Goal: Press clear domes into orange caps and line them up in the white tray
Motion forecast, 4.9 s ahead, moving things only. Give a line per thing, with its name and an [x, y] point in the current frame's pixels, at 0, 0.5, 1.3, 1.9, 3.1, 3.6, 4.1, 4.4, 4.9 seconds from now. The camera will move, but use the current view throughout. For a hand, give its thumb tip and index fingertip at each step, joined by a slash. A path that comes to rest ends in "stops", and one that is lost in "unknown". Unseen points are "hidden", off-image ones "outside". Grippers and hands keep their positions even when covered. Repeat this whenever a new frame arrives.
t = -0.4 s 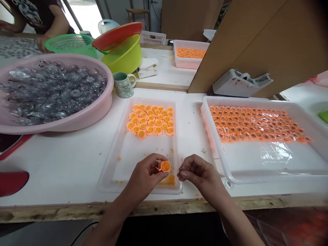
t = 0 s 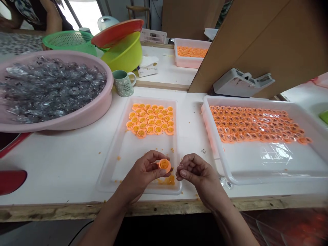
orange cap: [165, 165] [167, 164] [169, 166] [173, 168] [177, 163] [232, 144] [228, 142] [225, 143] [225, 143]
orange cap: hidden hidden hidden hidden hidden hidden [174, 127] [171, 134] [169, 167]
clear plastic dome: [179, 174] [179, 172] [175, 174] [175, 173] [177, 169] [232, 145] [227, 141] stops
left hand: [168, 169]/[168, 160] [169, 168]/[169, 159] [169, 169]/[174, 162] [178, 174]/[180, 164] [175, 166]/[176, 160] [178, 138]/[179, 137] [173, 128]/[173, 130] [172, 135]/[171, 134] [171, 171]/[173, 165]
right hand: [179, 171]/[181, 165] [181, 170]/[181, 164] [177, 172]/[179, 170] [179, 173]/[181, 174] [181, 173]/[179, 166] [229, 147]/[229, 148] [231, 140]/[235, 146] [226, 172]/[220, 176] [202, 179]/[199, 179]

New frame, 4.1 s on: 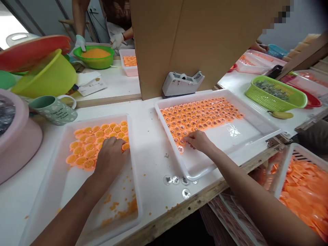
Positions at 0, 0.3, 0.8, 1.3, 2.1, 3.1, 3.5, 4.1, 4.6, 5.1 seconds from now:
orange cap: [126, 147] [124, 156] [115, 205] [112, 201] [113, 202] [115, 207] [115, 206] [115, 206] [119, 203] [118, 201]
clear plastic dome: hidden hidden hidden [146, 204] [133, 207] [118, 212] [117, 212] [119, 210] [120, 209] [121, 205]
left hand: [125, 149]/[127, 151] [124, 157]/[125, 156] [120, 208]/[121, 200] [119, 201]/[120, 193] [113, 194]/[122, 184] [121, 213]/[121, 193] [121, 213]/[118, 193] [123, 210]/[125, 193] [123, 210]/[123, 192] [122, 202]/[127, 187]
right hand: [187, 139]/[191, 144] [181, 178]/[177, 184] [167, 192]/[165, 193] [145, 202]/[148, 196] [137, 208]/[133, 206] [129, 209]/[127, 211] [130, 211]/[127, 212] [128, 209]/[129, 199] [130, 211]/[129, 209] [132, 208]/[123, 200]

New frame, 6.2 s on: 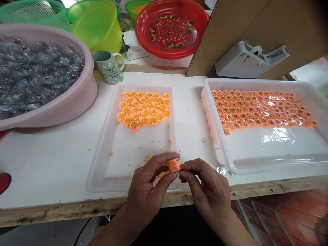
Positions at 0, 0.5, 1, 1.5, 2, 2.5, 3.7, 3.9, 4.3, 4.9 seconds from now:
orange cap: [174, 165] [172, 172] [170, 164] [245, 137] [233, 130] stops
orange cap: hidden hidden [154, 119] [168, 111] [165, 113] [165, 148] [168, 163] [172, 162] [176, 166] [175, 167]
clear plastic dome: [176, 172] [172, 177] [169, 169] [245, 137] [234, 130] stops
clear plastic dome: hidden hidden hidden hidden hidden hidden [172, 166] [173, 168] [176, 172] [175, 172]
left hand: [176, 172]/[180, 156] [174, 172]/[182, 163] [175, 168]/[174, 160] [169, 112]/[165, 112] [166, 115]/[164, 114] [164, 150]/[168, 145] [172, 168]/[175, 158] [173, 169]/[175, 157] [174, 170]/[183, 161] [175, 171]/[181, 162]
right hand: [186, 171]/[181, 171] [185, 174]/[181, 168] [176, 170]/[174, 165] [248, 134]/[249, 138] [241, 132]/[246, 140] [206, 173]/[197, 166] [176, 163]/[177, 165] [180, 168]/[179, 170] [184, 172]/[182, 174] [185, 171]/[182, 175]

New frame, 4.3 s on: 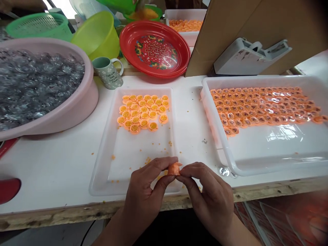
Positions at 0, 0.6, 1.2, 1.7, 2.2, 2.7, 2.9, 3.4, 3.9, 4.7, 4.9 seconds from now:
orange cap: [174, 169] [174, 169] [175, 162] [173, 160] [175, 163] [258, 137] [251, 140] [243, 130] stops
orange cap: [153, 126] [153, 126] [153, 126] [153, 126] [153, 126] [155, 134] [156, 138] [159, 147] [164, 160] stops
clear plastic dome: [175, 175] [175, 175] [176, 167] [174, 163] [175, 168] [257, 138] [250, 139] [243, 129] stops
left hand: [173, 173]/[181, 164] [174, 174]/[179, 165] [175, 169]/[175, 159] [175, 164]/[175, 154] [174, 166]/[175, 161] unknown
right hand: [184, 175]/[181, 177] [184, 174]/[181, 178] [179, 167]/[177, 162] [178, 162]/[173, 159] [177, 172]/[173, 159] [253, 137]/[257, 134] [249, 139]/[253, 139] [255, 146]/[249, 150] [211, 181]/[199, 176] [203, 168]/[199, 167] [193, 168]/[186, 166]

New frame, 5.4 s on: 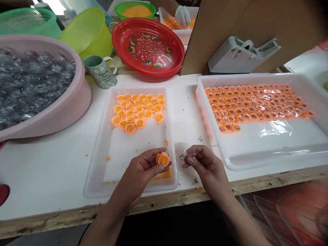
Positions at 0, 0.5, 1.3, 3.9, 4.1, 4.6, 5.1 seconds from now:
orange cap: [163, 159] [164, 163] [164, 163] [248, 124] [245, 127] stops
orange cap: [130, 128] [130, 128] [130, 128] [146, 139] [153, 146] [150, 168] [154, 164]
clear plastic dome: [187, 154] [180, 163] [177, 165] [249, 124] [245, 126] stops
clear plastic dome: hidden hidden hidden [192, 160] [192, 160] [188, 162] [184, 164]
left hand: [169, 163]/[169, 149] [169, 165]/[170, 152] [169, 165]/[170, 152] [140, 141]/[142, 139] [148, 148]/[149, 145] [155, 166]/[157, 160] [165, 165]/[164, 159]
right hand: [188, 157]/[188, 154] [181, 161]/[177, 156] [180, 163]/[181, 161] [245, 123]/[257, 128] [228, 146]/[228, 149] [194, 165]/[191, 171] [188, 160]/[181, 158]

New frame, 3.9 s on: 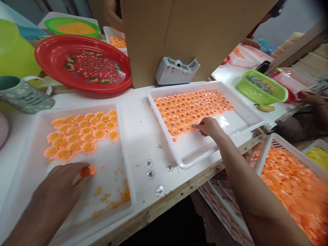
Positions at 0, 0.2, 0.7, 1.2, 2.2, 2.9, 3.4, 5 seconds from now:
orange cap: [87, 172] [92, 178] [75, 211] [79, 205] [87, 207] [85, 208] [88, 212] [203, 127]
clear plastic dome: [150, 174] [150, 174] [146, 178] [135, 186] [109, 200] [101, 208] [100, 215] [203, 126]
left hand: [88, 173]/[90, 170] [97, 179]/[99, 174] [101, 201]/[102, 192] [111, 196]/[112, 188] [106, 192]/[116, 179] [109, 207]/[112, 187] [110, 210]/[115, 190] unknown
right hand: [193, 126]/[200, 128] [176, 151]/[177, 155] [153, 179]/[151, 187] [139, 179]/[135, 179] [117, 194]/[120, 193] [123, 198]/[116, 203] [120, 203]/[115, 205] [201, 125]/[205, 128]

